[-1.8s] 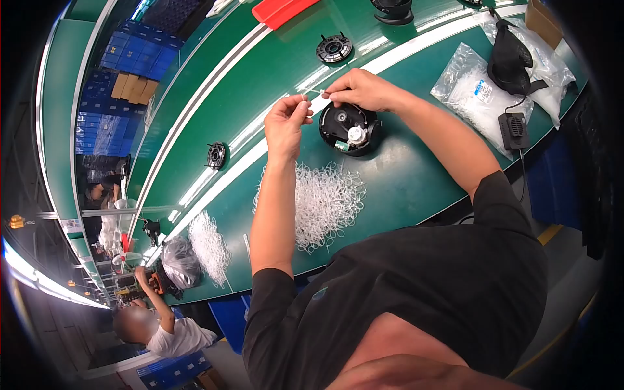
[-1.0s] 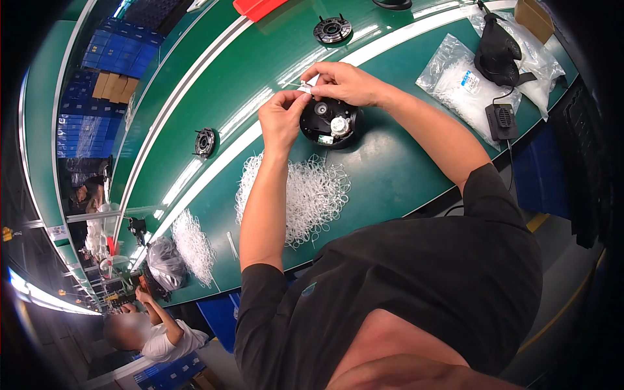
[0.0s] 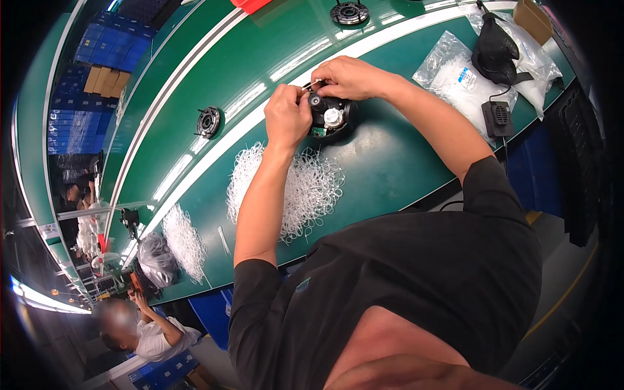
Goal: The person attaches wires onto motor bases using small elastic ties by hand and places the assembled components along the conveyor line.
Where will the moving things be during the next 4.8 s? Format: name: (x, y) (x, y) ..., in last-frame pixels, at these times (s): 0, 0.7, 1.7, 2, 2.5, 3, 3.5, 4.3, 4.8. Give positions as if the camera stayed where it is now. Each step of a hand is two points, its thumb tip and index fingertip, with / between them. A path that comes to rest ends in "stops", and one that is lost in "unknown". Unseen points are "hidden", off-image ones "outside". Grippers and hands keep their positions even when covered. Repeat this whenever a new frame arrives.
black round motor base with wires: (327, 112) (323, 111) (219, 119) stops
thin white plastic tie: hidden hidden hidden hidden (215, 229) (202, 229) (194, 231) (224, 213) (225, 211)
left hand: (305, 94)/(302, 94) (308, 104)/(309, 112) (212, 229)/(211, 231) (217, 229)/(215, 231) (217, 231)/(215, 233) (206, 230)/(204, 230) (188, 234)/(192, 229) (219, 216)/(215, 212) (225, 212)/(223, 210)
right hand: (323, 92)/(323, 85) (349, 52)/(347, 51) (336, 71)/(338, 68) (333, 73)/(337, 70) (334, 73)/(337, 69) (336, 71)/(341, 67) (259, 123)/(255, 114) (226, 217)/(230, 216) (224, 207)/(216, 192)

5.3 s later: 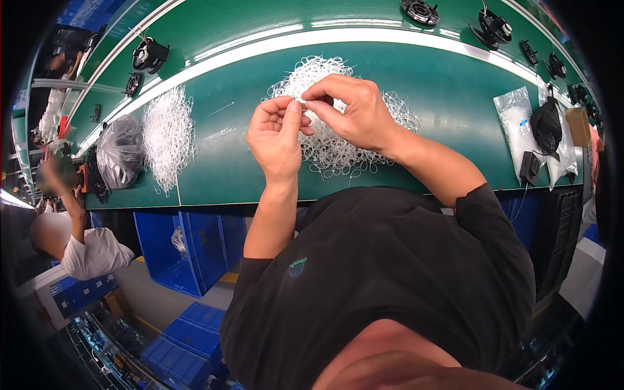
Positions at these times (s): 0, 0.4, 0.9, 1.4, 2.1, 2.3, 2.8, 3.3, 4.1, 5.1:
thin white plastic tie: (222, 108) (222, 108) (222, 108) (229, 100) (238, 90) (232, 84) (286, 92) (290, 85) (281, 89) (291, 97)
left hand: (294, 102)/(291, 100) (298, 106)/(294, 101) (279, 111)/(276, 109) (227, 102)/(227, 101) (236, 99)/(232, 96) (232, 90)/(229, 88) (272, 88)/(269, 81) (286, 92)/(284, 88) (279, 94)/(276, 91) (290, 102)/(288, 96)
right hand: (316, 103)/(311, 97) (314, 102)/(310, 97) (319, 110)/(320, 102) (348, 92)/(345, 84) (344, 88)/(341, 76) (342, 88)/(338, 77) (299, 96)/(297, 85) (300, 83)/(299, 72) (297, 95)/(291, 86) (297, 97)/(304, 85)

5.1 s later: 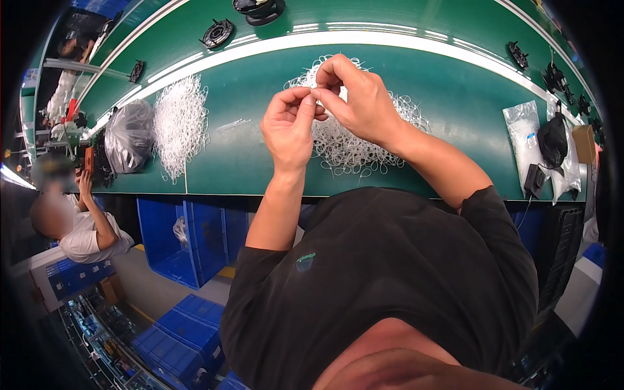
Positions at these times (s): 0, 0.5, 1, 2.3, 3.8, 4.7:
thin white plastic tie: hidden hidden (250, 115) (305, 91) hidden hidden
left hand: (309, 96)/(308, 90) (310, 105)/(313, 100) (245, 120)/(243, 119) (299, 97)/(299, 93) (259, 110)/(254, 106) (239, 102)/(239, 99)
right hand: (318, 91)/(325, 80) (316, 102)/(326, 89) (337, 100)/(337, 89) (318, 93)/(316, 87) (340, 96)/(339, 84) (316, 108)/(314, 88)

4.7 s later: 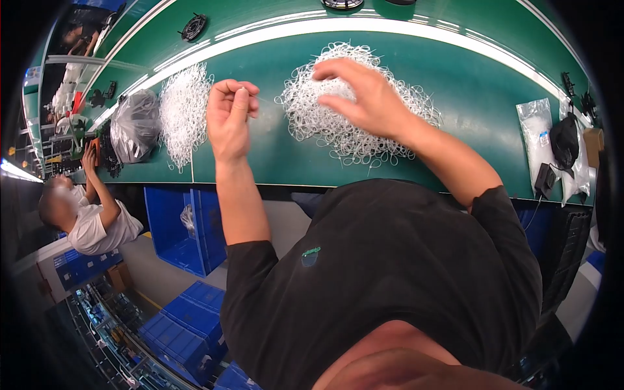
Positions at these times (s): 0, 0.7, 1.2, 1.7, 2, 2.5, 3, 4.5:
black round motor base with wires: (425, 0) (425, 0) (425, 0) (425, 0) (425, 0) (425, 0) (425, 0) (505, 91)
thin white plastic tie: (244, 91) (314, 85) (311, 91) (312, 95) (315, 99) (328, 101) (392, 115) (468, 82)
left hand: (244, 90)/(244, 87) (306, 89)/(306, 85) (302, 92)/(299, 87) (304, 93)/(303, 91) (315, 100)/(314, 96) (325, 104)/(325, 92) (390, 116)/(386, 112) (467, 83)/(466, 76)
right hand: (324, 96)/(323, 76) (327, 87)/(325, 82) (325, 96)/(322, 93) (320, 98)/(319, 93) (321, 98)/(321, 92) (338, 110)/(343, 94) (445, 36)/(450, 24) (497, 56)/(486, 55)

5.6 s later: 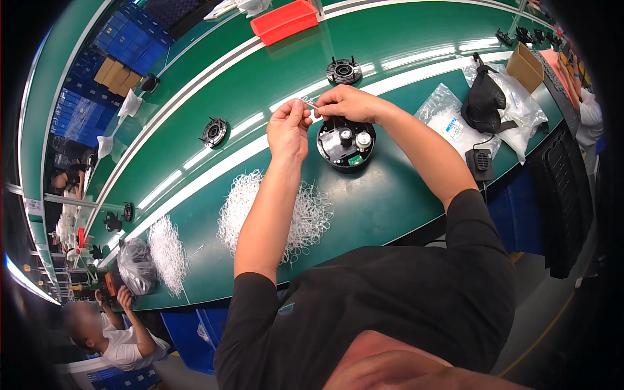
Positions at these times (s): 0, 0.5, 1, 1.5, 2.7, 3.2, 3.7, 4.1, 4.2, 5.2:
black round motor base with wires: (346, 141) (346, 141) (346, 141) (346, 141) (279, 121) (192, 151) (194, 170) (197, 192) stops
thin white plastic tie: (307, 103) (318, 104) (329, 114) (329, 124) hidden hidden hidden hidden hidden hidden
thin white plastic tie: hidden hidden hidden hidden hidden hidden hidden (199, 239) (197, 239) (222, 229)
left hand: (296, 100)/(298, 100) (315, 105)/(315, 109) (328, 122)/(326, 121) (326, 131)/(322, 132) (269, 124)/(276, 119) (195, 146)/(199, 150) (199, 248)/(197, 248) (201, 244)/(199, 243) (195, 239)/(193, 239) (220, 231)/(220, 228)
right hand: (318, 113)/(317, 116) (323, 109)/(323, 114) (326, 101)/(325, 106) (334, 123)/(335, 124) (348, 100)/(346, 103) (346, 105)/(346, 105) (347, 103)/(346, 102) (343, 110)/(342, 109) (327, 121)/(326, 119) (225, 229)/(225, 227)

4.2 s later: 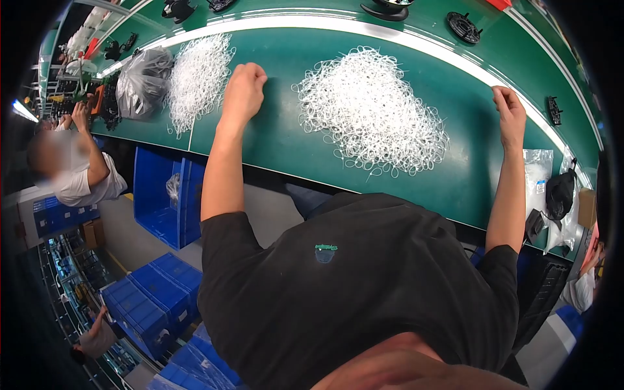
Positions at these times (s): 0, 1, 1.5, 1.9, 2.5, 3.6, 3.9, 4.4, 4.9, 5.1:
thin white plastic tie: (265, 76) (360, 86) (359, 89) hidden hidden hidden hidden hidden hidden hidden
thin white plastic tie: hidden (250, 100) (250, 100) (250, 100) (261, 87) (321, 87) (344, 79) (354, 75) (357, 84) (354, 91)
left hand: (262, 74)/(258, 74) (349, 86)/(349, 83) (351, 92)/(351, 87) (328, 93)/(323, 88) (257, 89)/(253, 89) (330, 73)/(326, 71) (336, 73)/(335, 67) (334, 78)/(334, 73) (346, 88)/(345, 81) (348, 94)/(349, 88)
right hand: (496, 90)/(493, 88) (373, 91)/(372, 88) (372, 94)/(372, 90) (371, 92)/(372, 84) (382, 91)/(383, 85) (351, 88)/(345, 71) (369, 78)/(369, 68) (367, 83)/(363, 78) (364, 86)/(364, 82) (359, 86)/(362, 79)

